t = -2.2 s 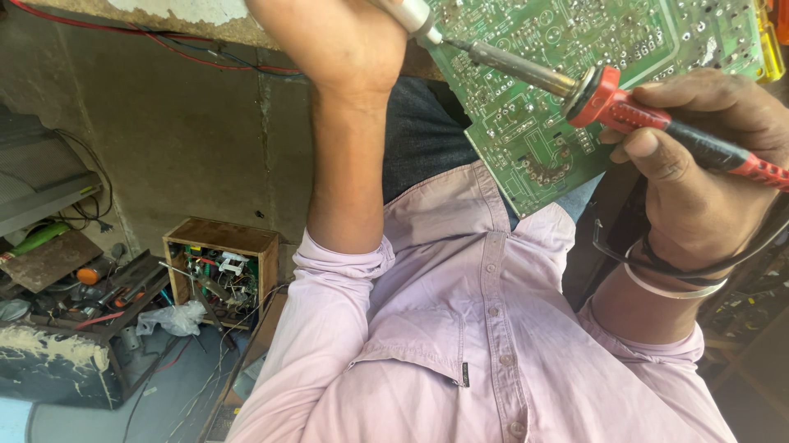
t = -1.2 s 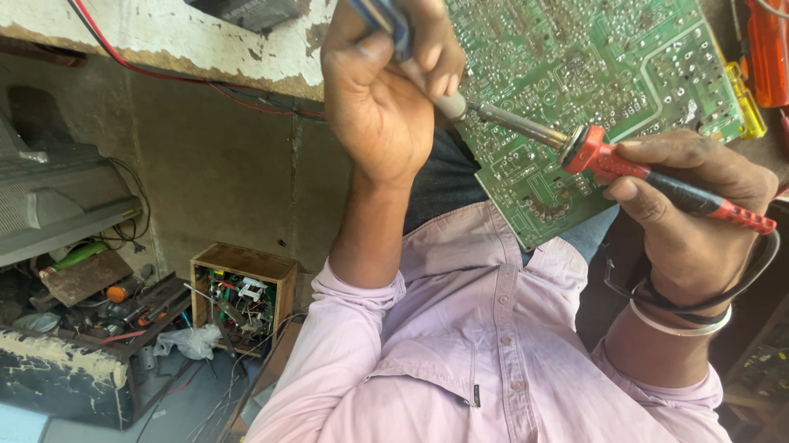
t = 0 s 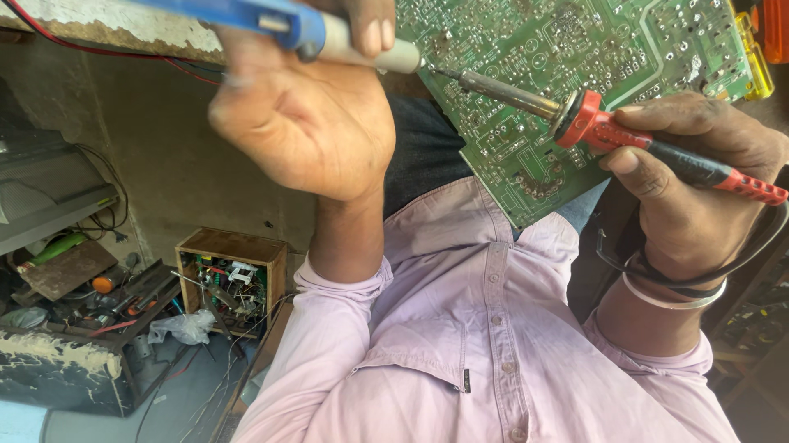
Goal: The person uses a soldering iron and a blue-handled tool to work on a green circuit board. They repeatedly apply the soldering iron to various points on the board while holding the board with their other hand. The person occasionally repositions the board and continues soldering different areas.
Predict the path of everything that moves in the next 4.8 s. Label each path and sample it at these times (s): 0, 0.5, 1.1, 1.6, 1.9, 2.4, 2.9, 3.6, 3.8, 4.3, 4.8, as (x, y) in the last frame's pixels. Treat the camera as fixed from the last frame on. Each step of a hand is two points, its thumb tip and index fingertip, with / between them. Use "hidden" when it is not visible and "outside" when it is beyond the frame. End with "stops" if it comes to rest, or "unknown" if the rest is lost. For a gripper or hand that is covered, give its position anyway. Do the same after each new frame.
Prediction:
red soldering iron: (579, 118) (584, 117) (587, 113) (593, 110) (587, 116) (624, 112) (656, 119) (667, 92) (654, 96) (611, 110) (609, 111)
blue and white desoldering pump: (314, 33) (336, 34) (323, 82) (306, 77) (308, 58) (306, 23) outside outside (303, 3) stops
left hand: (249, 55)/(309, 41) (333, 22)/outside (323, 111)/(290, 44) (279, 116)/(256, 11) (317, 71)/(290, 2) outside outside outside outside outside outside
right hand: (610, 155)/(633, 127) (612, 153)/(638, 129) (622, 139)/(648, 113) (636, 141)/(648, 123) (631, 145)/(642, 127) (670, 154)/(674, 132) (696, 152)/(693, 130) (689, 148)/(688, 125) (686, 145)/(689, 122) (651, 154)/(665, 126) (648, 159)/(659, 131)

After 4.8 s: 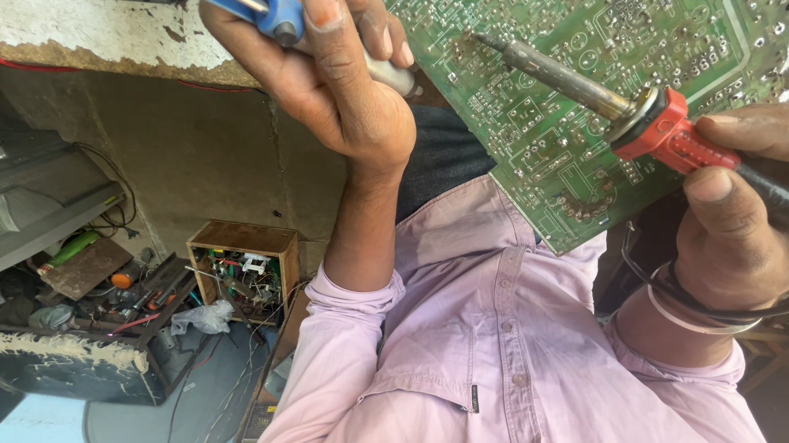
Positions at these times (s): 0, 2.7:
blue and white desoldering pump: (286, 22) outside
left hand: (326, 16)/outside outside
right hand: (698, 184)/(711, 146) (690, 145)/(699, 129)

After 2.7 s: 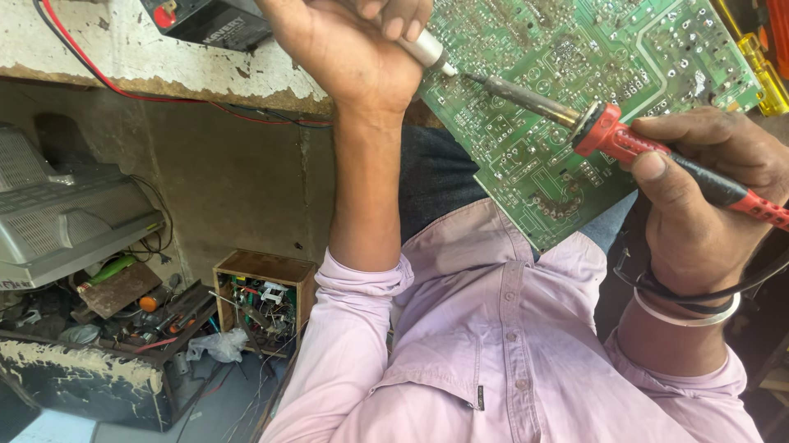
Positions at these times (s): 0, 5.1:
red soldering iron: (598, 129) outside
right hand: (638, 152)/(647, 141) outside

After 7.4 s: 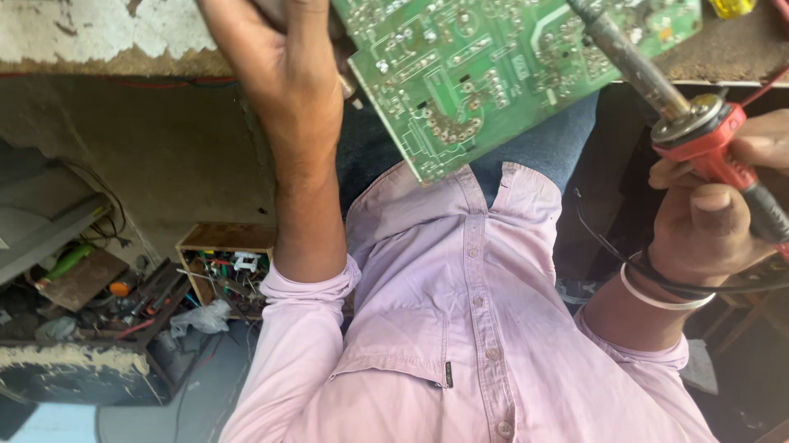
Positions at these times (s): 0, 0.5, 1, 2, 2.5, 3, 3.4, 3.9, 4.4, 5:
red soldering iron: (700, 132) (621, 144) (608, 146) (586, 143) (590, 149) (626, 140) (734, 83) (672, 64) (680, 59) (700, 39)
blue and white desoldering pump: (345, 84) (359, 81) (369, 83) (257, 20) (335, 14) (416, 7) outside outside stops
green circuit board: (505, 37) (505, 45) (499, 51) (519, 35) (519, 35) (519, 35) (519, 35) (519, 35) (505, 16) (482, 76)
left hand: outside outside/(346, 40) (338, 5)/(351, 45) outside unknown
right hand: (728, 196)/(740, 145) (663, 198)/(669, 145) (637, 203)/(637, 146) (599, 196)/(615, 142) (603, 199)/(620, 148) (642, 199)/(657, 146) (720, 173)/(751, 96) (648, 162)/(686, 83) (668, 164)/(701, 68) (691, 139)/(720, 45)

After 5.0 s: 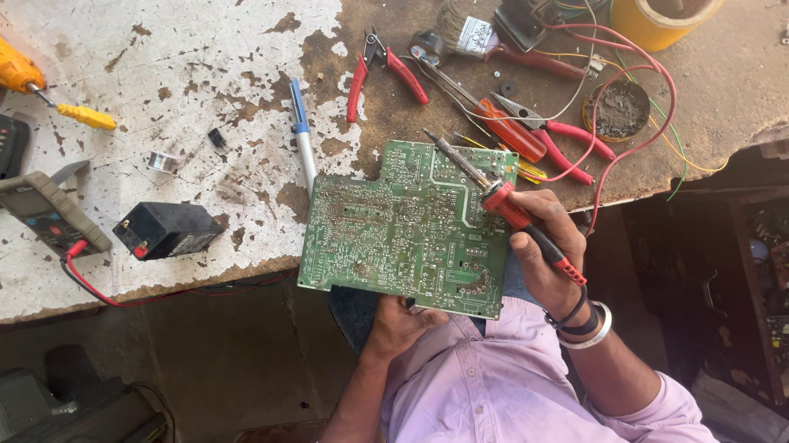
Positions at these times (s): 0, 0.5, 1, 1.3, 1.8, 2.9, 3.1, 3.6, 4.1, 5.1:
red soldering iron: (497, 196) (549, 200) (708, 167) (682, 147) (658, 190) (556, 270) (561, 282) (584, 272) (617, 260) (600, 266)
green circuit board: (411, 230) (410, 227) (411, 217) (410, 214) (411, 228) (390, 230) (398, 237) (401, 242) stops
left hand: (443, 319)/(438, 284) (447, 315)/(429, 272) (439, 305)/(422, 292) (429, 304)/(411, 288) (430, 309)/(417, 276) (441, 311)/(410, 267) (450, 316)/(422, 267) (455, 318)/(427, 269) stops
right hand: (511, 242)/(514, 194) (570, 235)/(574, 205) (724, 205)/(727, 184) (693, 186)/(694, 162) (664, 226)/(671, 201) (601, 292)/(576, 269) (609, 309)/(586, 282) (635, 298)/(612, 274) (664, 284)/(640, 270) (637, 285)/(617, 268)

